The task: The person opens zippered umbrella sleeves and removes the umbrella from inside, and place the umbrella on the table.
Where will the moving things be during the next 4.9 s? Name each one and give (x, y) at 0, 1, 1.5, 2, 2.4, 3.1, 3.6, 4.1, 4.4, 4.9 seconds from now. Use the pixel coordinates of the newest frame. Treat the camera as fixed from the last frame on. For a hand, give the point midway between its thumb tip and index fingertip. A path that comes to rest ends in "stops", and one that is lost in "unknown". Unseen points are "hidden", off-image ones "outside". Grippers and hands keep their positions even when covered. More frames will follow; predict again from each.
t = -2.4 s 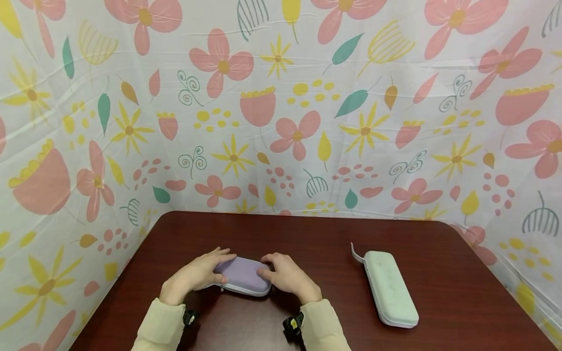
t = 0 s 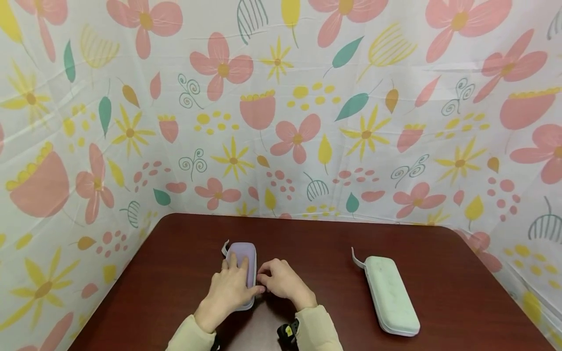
purple zippered umbrella case: (241, 274) (241, 273) (240, 273) (238, 272) (235, 273) (230, 273) (225, 272) (222, 272) stops
left hand: (264, 272) (261, 273) (257, 269) (253, 262) (243, 264) (231, 258) (218, 258) (205, 261) (201, 263) (199, 266)

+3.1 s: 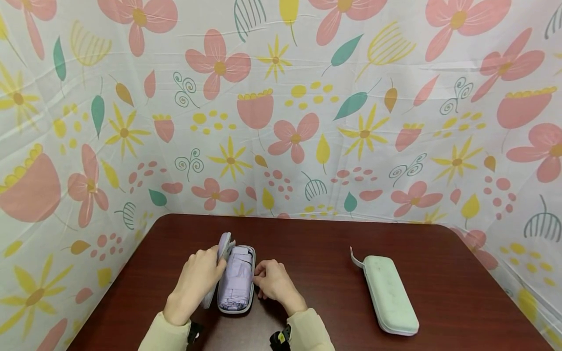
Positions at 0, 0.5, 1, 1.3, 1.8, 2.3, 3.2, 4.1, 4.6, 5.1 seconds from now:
purple zippered umbrella case: (228, 275) (224, 274) (220, 274) (218, 275) stops
left hand: (230, 259) (216, 260) (203, 263) (199, 265) (197, 268) stops
right hand: (263, 279) (262, 279) (262, 279) (262, 278) (262, 279) (262, 278) (256, 266) (243, 271) stops

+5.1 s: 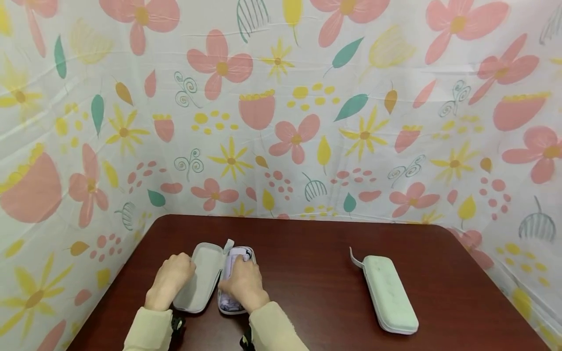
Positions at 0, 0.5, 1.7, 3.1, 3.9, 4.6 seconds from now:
folded lavender umbrella: (236, 280) (236, 279) (239, 258) (266, 272) (263, 278) (262, 278)
right hand: (240, 273) (240, 272) (247, 249) (276, 262) (272, 267) (272, 267)

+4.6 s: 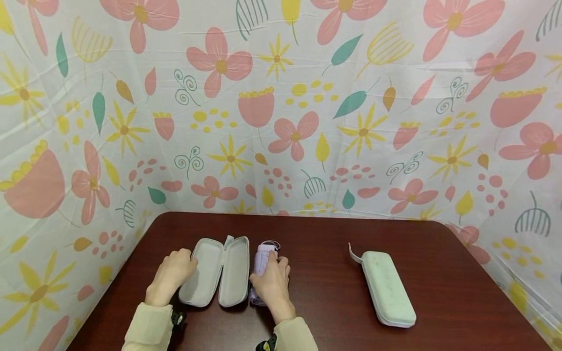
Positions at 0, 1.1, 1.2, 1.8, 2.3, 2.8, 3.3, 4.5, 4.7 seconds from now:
left hand: (200, 264) (208, 250) (209, 249) (217, 244) (249, 244) (288, 246) (324, 254) (402, 290) (402, 290)
right hand: (272, 263) (280, 253) (282, 252) (289, 247) (310, 248) (343, 245) (373, 246) (384, 257) (384, 258)

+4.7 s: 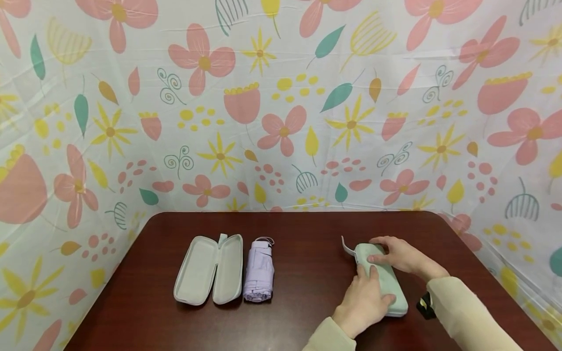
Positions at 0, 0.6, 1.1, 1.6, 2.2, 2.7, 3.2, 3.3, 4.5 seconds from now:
mint green zippered umbrella case: (380, 280) (379, 280) (374, 281) (371, 281) (369, 280) (368, 281) (365, 281) (364, 281) (353, 278)
left hand: (394, 281) (396, 280) (392, 278) (389, 280) (385, 283) (384, 283) (382, 283) (381, 283) (364, 278)
right hand: (376, 250) (377, 253) (378, 254) (379, 253) (379, 250) (379, 249) (383, 254) (383, 254) (381, 261)

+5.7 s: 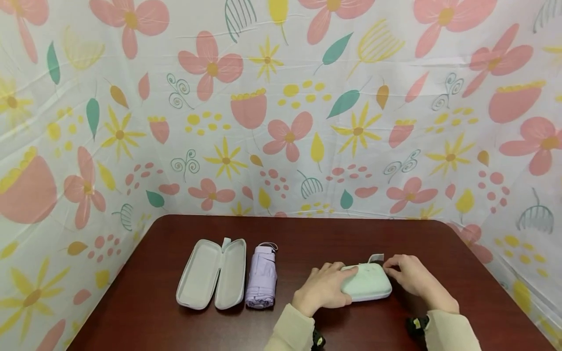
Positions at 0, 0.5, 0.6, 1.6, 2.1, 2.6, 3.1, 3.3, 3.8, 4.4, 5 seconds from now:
mint green zippered umbrella case: (354, 284) (352, 281) (352, 281) (347, 276) (346, 275) (342, 273) stops
left hand: (364, 283) (362, 281) (362, 279) (356, 273) (356, 272) (356, 270) (353, 267) (354, 267) (346, 263) (346, 262) (356, 259)
right hand: (392, 271) (394, 274) (394, 274) (392, 275) (388, 274) (380, 274) (371, 275) stops

